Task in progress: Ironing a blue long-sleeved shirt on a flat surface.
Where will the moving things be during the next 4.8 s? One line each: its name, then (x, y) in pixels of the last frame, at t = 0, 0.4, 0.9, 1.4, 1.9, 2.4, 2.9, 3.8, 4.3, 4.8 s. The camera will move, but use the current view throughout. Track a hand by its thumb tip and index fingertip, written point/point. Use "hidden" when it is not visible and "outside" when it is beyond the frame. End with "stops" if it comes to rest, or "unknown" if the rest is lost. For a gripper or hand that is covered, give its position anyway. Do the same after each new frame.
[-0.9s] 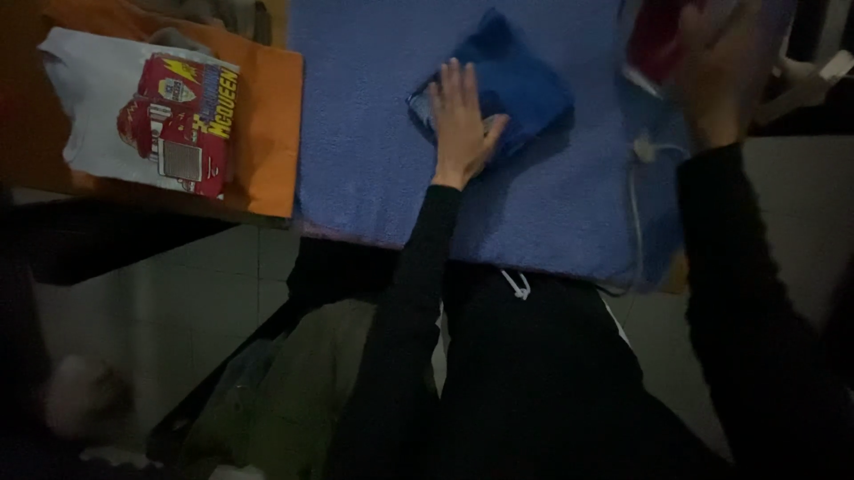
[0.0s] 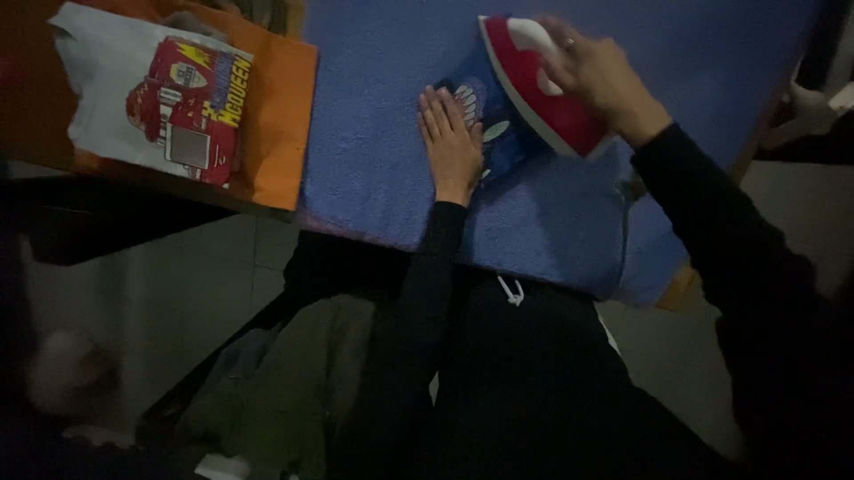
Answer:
folded blue shirt: (494, 117) (501, 103) (485, 48) (505, 110) (502, 111) (502, 101) (503, 104) (505, 101) (499, 102) (498, 101)
red and white iron: (544, 83) (627, 136) (697, 139) (663, 115) (572, 88) (592, 103) (680, 41) (590, 135) (610, 127) (590, 125)
left hand: (479, 119)/(442, 88) (464, 118)/(418, 112) (526, 57)/(531, 41) (523, 173)/(514, 139) (527, 164)/(469, 122) (532, 160)/(459, 110) (534, 174)/(533, 120) (542, 42)/(529, 29) (546, 42)/(536, 29) (544, 24)/(533, 28)
right hand: (544, 57)/(541, 16) (632, 114)/(631, 81) (731, 122)/(747, 83) (678, 113)/(699, 66) (568, 98)/(546, 59) (596, 99)/(581, 63) (731, 29)/(727, 18) (567, 109)/(569, 73) (568, 118)/(557, 82) (569, 99)/(572, 67)

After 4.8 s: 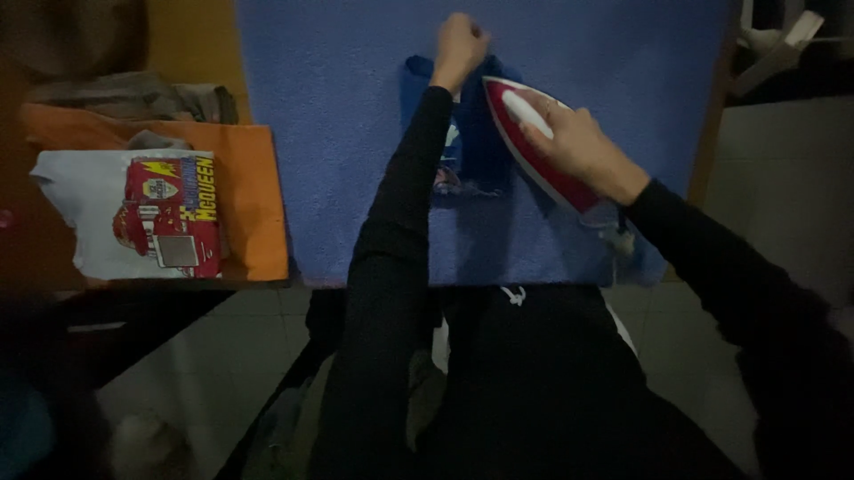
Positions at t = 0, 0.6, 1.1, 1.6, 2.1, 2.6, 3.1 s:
folded blue shirt: (462, 127) (462, 144) (457, 161) stops
red and white iron: (550, 147) (549, 133) (562, 116) (538, 136) (560, 146) (693, 49) (692, 35)
left hand: (493, 39)/(483, 43) (464, 162)/(447, 132) (477, 186)/(414, 158) (487, 193)/(413, 161) (490, 192)/(415, 156) (474, 211)/(469, 168) (472, 199)/(485, 175)
right hand: (523, 128)/(521, 92) (524, 100)/(524, 66) (554, 114)/(534, 74) (508, 153)/(493, 115) (534, 139)/(519, 107) (662, 77)/(683, 22) (661, 82)/(713, 51)

